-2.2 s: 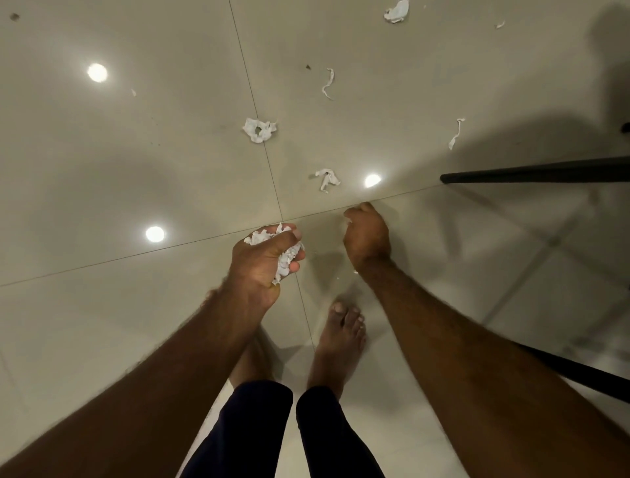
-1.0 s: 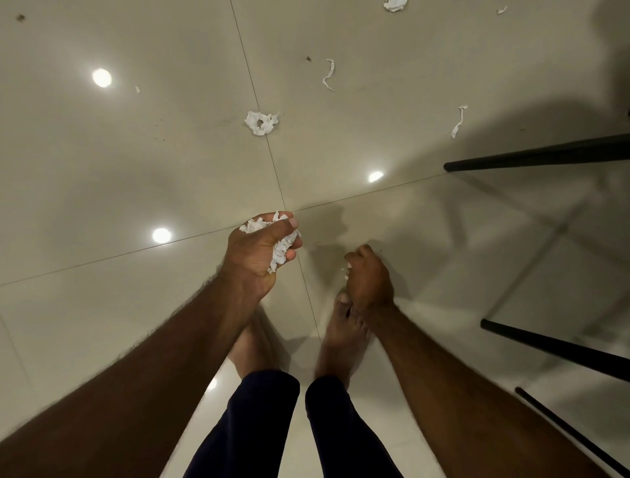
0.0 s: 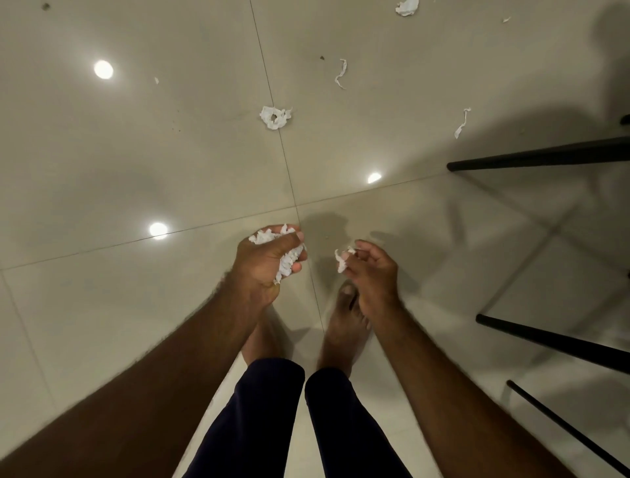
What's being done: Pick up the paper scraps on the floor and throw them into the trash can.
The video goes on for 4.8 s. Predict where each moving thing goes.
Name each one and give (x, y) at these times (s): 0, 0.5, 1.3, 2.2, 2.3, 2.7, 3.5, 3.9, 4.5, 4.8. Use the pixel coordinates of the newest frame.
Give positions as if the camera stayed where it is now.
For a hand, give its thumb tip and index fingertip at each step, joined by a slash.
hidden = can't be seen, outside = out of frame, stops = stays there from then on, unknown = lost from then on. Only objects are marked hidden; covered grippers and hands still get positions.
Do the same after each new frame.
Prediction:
bunch of white paper scraps: (282, 251) (280, 212) (212, 132) (256, 87) (266, 73) (285, 24) outside outside outside outside
large crumpled white paper scrap: (275, 117) (275, 117) (269, 105) hidden hidden hidden hidden hidden hidden hidden
long twisted paper strip: (463, 123) (463, 123) (463, 123) (463, 123) (463, 123) (463, 123) (465, 118) (442, 125) outside outside
left hand: (303, 238)/(300, 233) (299, 189)/(297, 182) (231, 113)/(231, 113) (276, 69)/(274, 68) (284, 59)/(283, 58) (307, 7)/(306, 11) outside outside outside outside
right hand: (339, 253)/(352, 242) (300, 201)/(319, 179) (273, 135)/(261, 101) (348, 73)/(342, 60) (343, 75)/(338, 61) (355, 83)/(340, 82) (485, 110)/(482, 97) (452, 135)/(449, 120) outside outside

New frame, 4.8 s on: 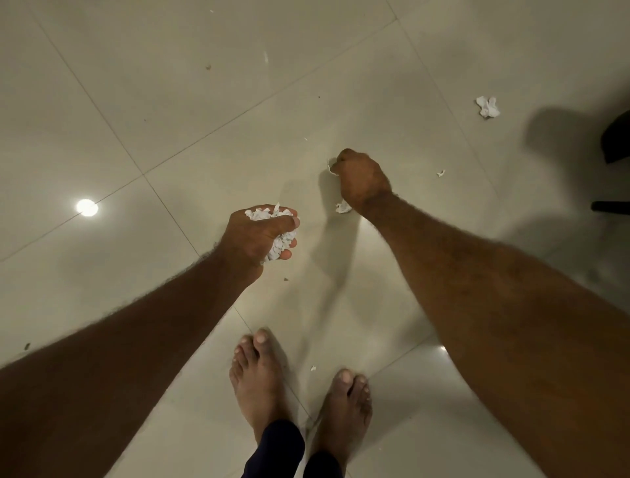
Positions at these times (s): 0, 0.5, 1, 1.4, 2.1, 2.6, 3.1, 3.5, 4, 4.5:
bunch of white paper scraps: (277, 232) (274, 230) (272, 220) (302, 175) (404, 60) (393, 83) (429, 73) (404, 58) outside outside
long twisted paper strip: (331, 168) (333, 198) hidden hidden hidden hidden hidden hidden hidden hidden
crumpled white paper wad: (487, 107) (487, 107) (487, 107) (487, 107) (487, 107) (487, 107) (485, 101) (451, 111) outside (342, 4)
tiny white paper bit: (441, 172) (441, 172) (441, 172) (441, 172) (445, 178) (425, 178) hidden hidden hidden hidden
left hand: (293, 220)/(291, 218) (293, 219)/(292, 218) (293, 207)/(293, 205) (335, 163)/(333, 158) (437, 56)/(431, 57) (419, 78)/(413, 83) (453, 69)/(446, 77) (428, 52)/(421, 60) outside outside
right hand: (348, 191)/(336, 174) (348, 213)/(338, 200) (335, 213)/(322, 208) (394, 198)/(379, 188) (471, 169)/(458, 160) (447, 174)/(437, 166) (499, 112)/(494, 92) (471, 114)/(457, 109) outside outside

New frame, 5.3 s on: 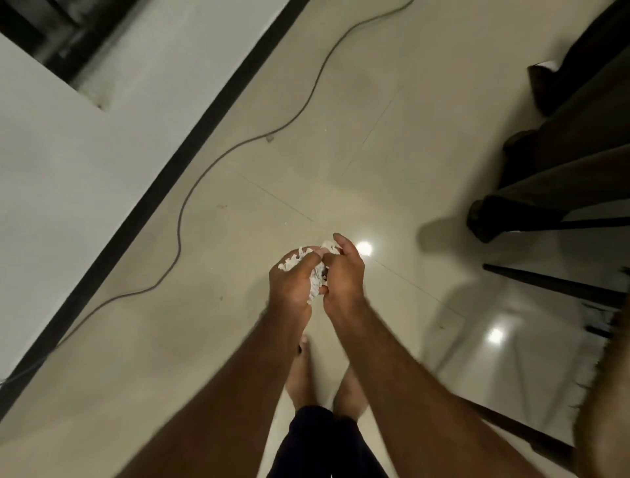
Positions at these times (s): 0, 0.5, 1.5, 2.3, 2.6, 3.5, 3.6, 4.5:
bunch of white paper scraps: (311, 270) (374, 366) hidden hidden hidden hidden hidden hidden
left hand: (323, 257)/(323, 255) (364, 301)/(393, 335) unknown
right hand: (322, 256)/(333, 235) (416, 356)/(388, 336) unknown

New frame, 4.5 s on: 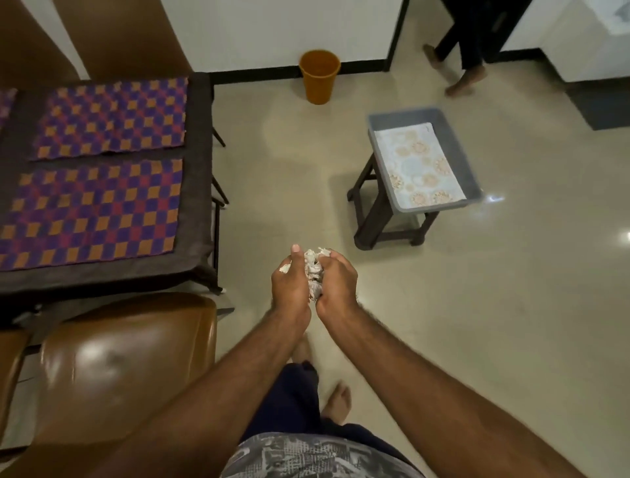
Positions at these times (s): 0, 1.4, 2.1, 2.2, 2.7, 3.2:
bunch of white paper scraps: (313, 272) (300, 13) (309, 43) (312, 41) (319, 59) (321, 62)
left hand: (297, 243)/(316, 253) outside/(298, 10) (294, 57)/(303, 63) (302, 32)/(311, 41) (319, 51)/(319, 55) (316, 49)/(315, 60)
right hand: (315, 261)/(312, 253) outside (312, 8)/(306, 8) (317, 24)/(314, 28) (319, 52)/(321, 53) (323, 51)/(322, 55)

